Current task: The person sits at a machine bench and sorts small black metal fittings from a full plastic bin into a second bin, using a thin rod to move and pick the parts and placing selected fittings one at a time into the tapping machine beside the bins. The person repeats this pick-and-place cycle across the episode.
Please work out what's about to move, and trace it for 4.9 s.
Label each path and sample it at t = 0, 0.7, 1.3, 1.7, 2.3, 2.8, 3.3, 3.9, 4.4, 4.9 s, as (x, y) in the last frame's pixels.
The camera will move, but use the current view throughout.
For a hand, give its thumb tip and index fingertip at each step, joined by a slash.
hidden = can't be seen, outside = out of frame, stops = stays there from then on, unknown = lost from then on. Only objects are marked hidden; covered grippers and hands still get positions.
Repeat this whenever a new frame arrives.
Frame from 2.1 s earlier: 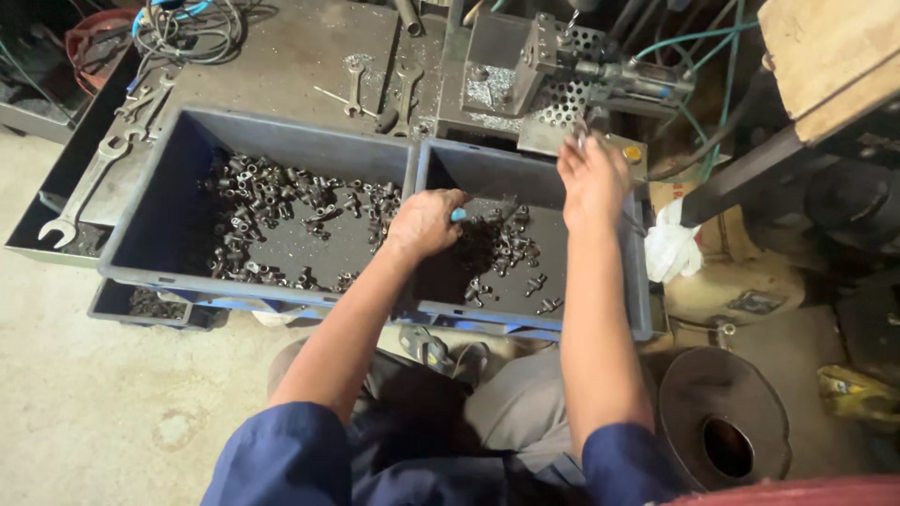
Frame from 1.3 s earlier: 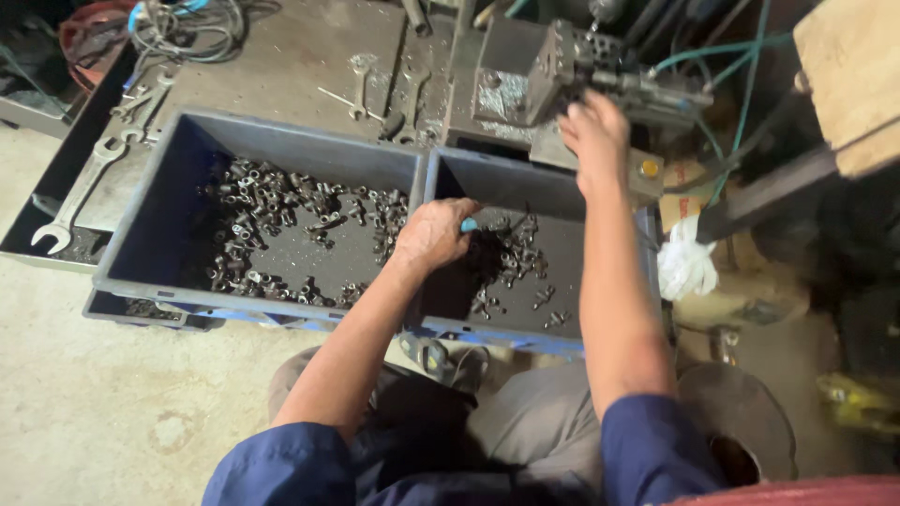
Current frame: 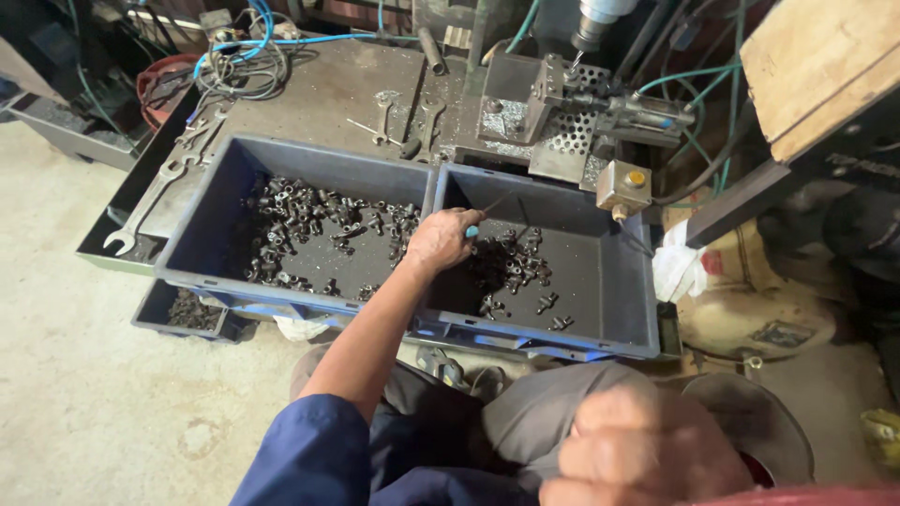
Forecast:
thin metal rod with blue handle: (482, 215) (480, 208) (352, 173) (349, 186) (477, 232) (552, 229) (571, 113) (484, 199) (482, 220) (485, 216)
small black metal fitting: hidden hidden hidden hidden (528, 263) (568, 273) (538, 277) (546, 285) (578, 124) (576, 107)
left hand: (471, 238)/(482, 218) (471, 228)/(482, 208) (351, 203)/(356, 199) (353, 221)/(351, 225) (531, 257)/(515, 250) (526, 273)/(545, 208) (533, 107)/(529, 111) (476, 208)/(478, 198) (471, 232)/(477, 215) (471, 235)/(479, 214)
right hand: (611, 491)/(596, 472) (534, 465)/(573, 468) (503, 303)/(510, 292) (504, 299)/(511, 288) (536, 278)/(522, 272) (568, 276)/(565, 272) (532, 289)/(535, 271) (543, 285)/(541, 282) (580, 119)/(584, 120) (584, 95)/(586, 98)

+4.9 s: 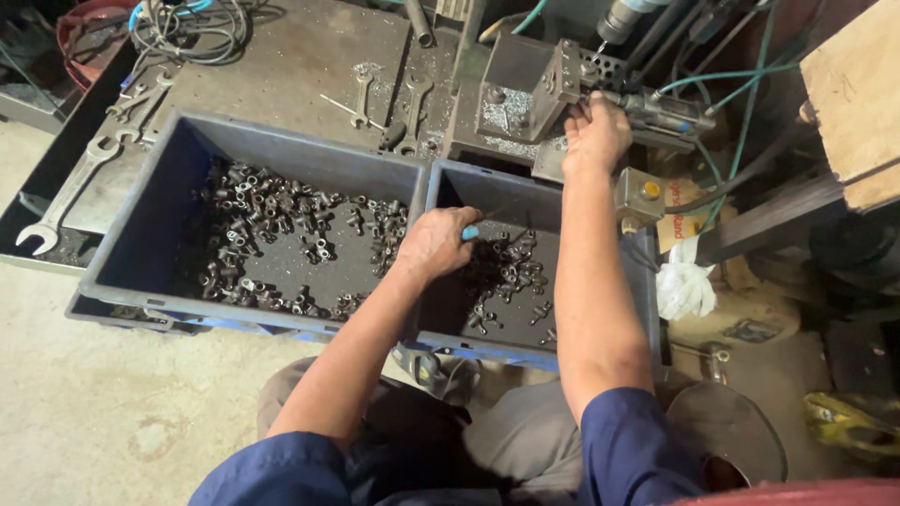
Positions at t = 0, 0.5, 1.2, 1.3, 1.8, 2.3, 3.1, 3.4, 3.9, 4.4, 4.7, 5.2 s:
thin metal rod with blue handle: (482, 219) (480, 218) (462, 185) (436, 185) (327, 185) (331, 199) (465, 245) (473, 251) (488, 257) (504, 250) (515, 197) (576, 101)
small black metal fitting: hidden hidden hidden hidden hidden hidden (512, 295) (513, 290) (528, 296) (617, 290) (643, 293) (648, 291)
left hand: (467, 239)/(476, 216) (470, 236)/(477, 215) (462, 210)/(462, 193) (444, 201)/(442, 186) (320, 233)/(321, 235) (319, 245)/(316, 249) (512, 297)/(495, 282) (519, 306)/(504, 290) (529, 315)/(518, 292) (499, 298)/(500, 248) (519, 212)/(518, 200) (539, 114)/(544, 103)
right hand: (597, 86)/(598, 89) (642, 186)/(653, 169) (517, 288)/(541, 252) (504, 308)/(524, 273) (505, 311)/(517, 286) (503, 314)/(514, 290) (515, 313)/(535, 274) (511, 311)/(516, 282) (512, 305)/(517, 275) (616, 295)/(628, 281) (652, 291)/(658, 294) (658, 294)/(661, 294)

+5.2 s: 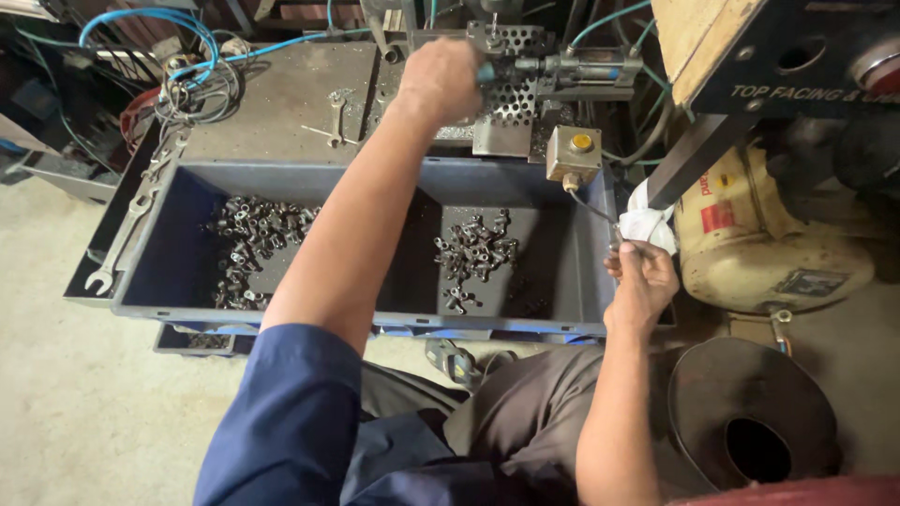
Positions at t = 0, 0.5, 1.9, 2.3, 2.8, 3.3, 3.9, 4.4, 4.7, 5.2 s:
thin metal rod with blue handle: (495, 72) (434, 204) (437, 206) (435, 201) (437, 200) (352, 182) (304, 237) (308, 247) (303, 211) (454, 226)
small black metal fitting: hidden hidden hidden hidden hidden hidden hidden hidden (335, 242) (486, 268)
left hand: (462, 93)/(467, 82) (422, 222)/(426, 201) (426, 221)/(432, 199) (425, 220)/(433, 197) (426, 223)/(433, 205) (346, 217)/(345, 209) (310, 262)/(309, 266) (314, 273)/(305, 269) (337, 249)/(330, 237) (482, 278)/(483, 259)
right hand: (627, 247)/(631, 245) (628, 242)/(634, 236) (568, 138)/(584, 117) (571, 156)/(588, 130) (583, 230)/(576, 209) (472, 283)/(481, 262) (474, 282)/(482, 261) (474, 292)/(499, 244) (482, 291)/(501, 248) (493, 285)/(491, 251)

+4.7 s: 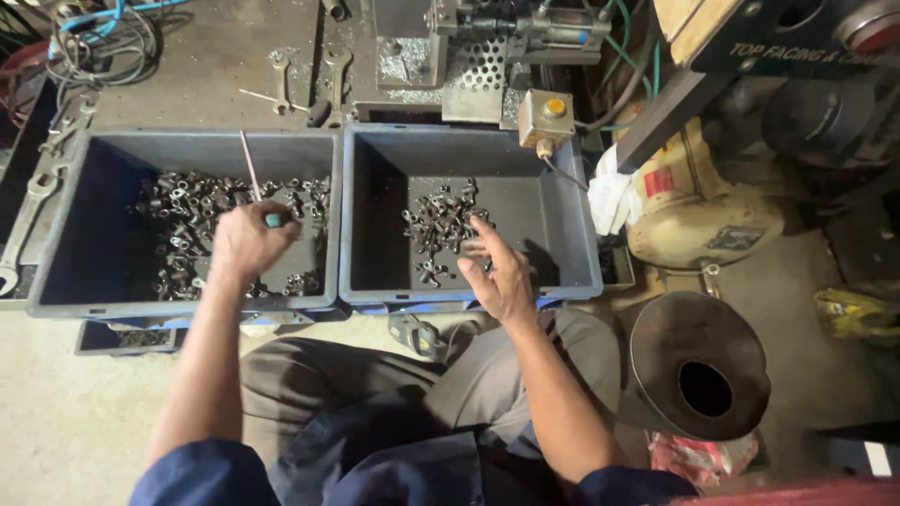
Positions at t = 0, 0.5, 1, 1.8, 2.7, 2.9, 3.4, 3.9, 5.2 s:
thin metal rod with blue handle: (256, 184) (428, 196) (437, 191) (460, 34) (403, 177) (409, 180) (410, 181) (406, 177) (405, 174)
small black metal fitting: (295, 218) (461, 238) (472, 229) (466, 240) (490, 212) (483, 128) (487, 36) hidden hidden
left hand: (300, 225)/(288, 212) (460, 247)/(459, 229) (455, 244)/(441, 191) (427, 39)/(424, 37) (395, 195)/(396, 173) (397, 199)/(397, 178) (397, 200)/(399, 177) (396, 193)/(399, 173) (397, 190)/(397, 167)
right hand: (462, 261)/(477, 216) (468, 255)/(465, 221) (473, 245)/(469, 222) (470, 240)/(467, 234) (502, 206)/(497, 202) (494, 128)/(490, 120) (494, 15)/(495, 17) (499, 74)/(509, 50) (557, 277)/(579, 256)

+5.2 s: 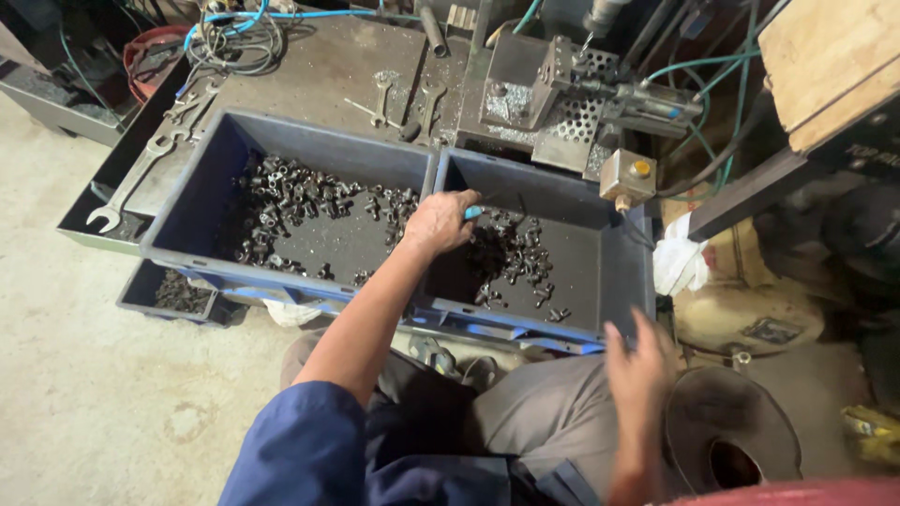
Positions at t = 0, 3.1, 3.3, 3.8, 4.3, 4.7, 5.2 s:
thin metal rod with blue handle: (484, 205) (483, 201) (484, 199) (396, 156) (387, 174) (372, 172) (476, 201)
left hand: (473, 217)/(477, 197) (473, 215)/(476, 197) (474, 215)/(479, 196) (388, 185)/(393, 171) (373, 208)/(369, 209) (370, 212)/(365, 212) (518, 245)/(506, 237)

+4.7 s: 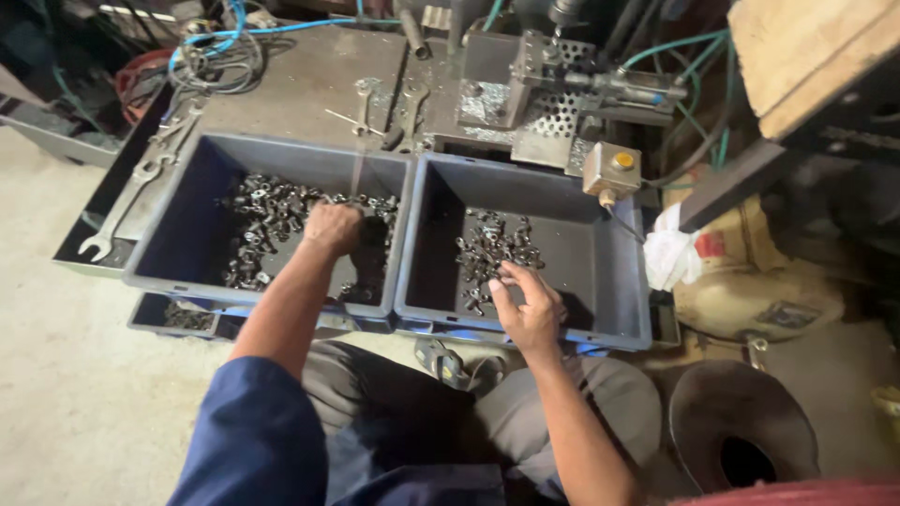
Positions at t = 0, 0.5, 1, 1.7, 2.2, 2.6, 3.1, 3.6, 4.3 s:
thin metal rod with blue handle: (354, 184) (452, 208) (488, 190) (553, 82) (554, 84) (502, 131) (470, 202) stops
small black metal fitting: hidden (502, 260) (526, 261) (519, 263) (515, 267) (509, 260) (524, 239) (565, 103) hidden
left hand: (355, 224)/(350, 224) (498, 251)/(486, 242) (495, 231)/(496, 175) (517, 93)/(518, 89) (525, 87)/(522, 84) (488, 146)/(488, 137) (457, 219)/(463, 199) stops
right hand: (495, 281)/(505, 263) (499, 281)/(514, 255) (523, 266)/(523, 259) (513, 269)/(521, 253) (507, 271)/(520, 256) (503, 271)/(508, 254) (536, 237)/(531, 228) (574, 91)/(577, 92) (592, 152)/(610, 139)

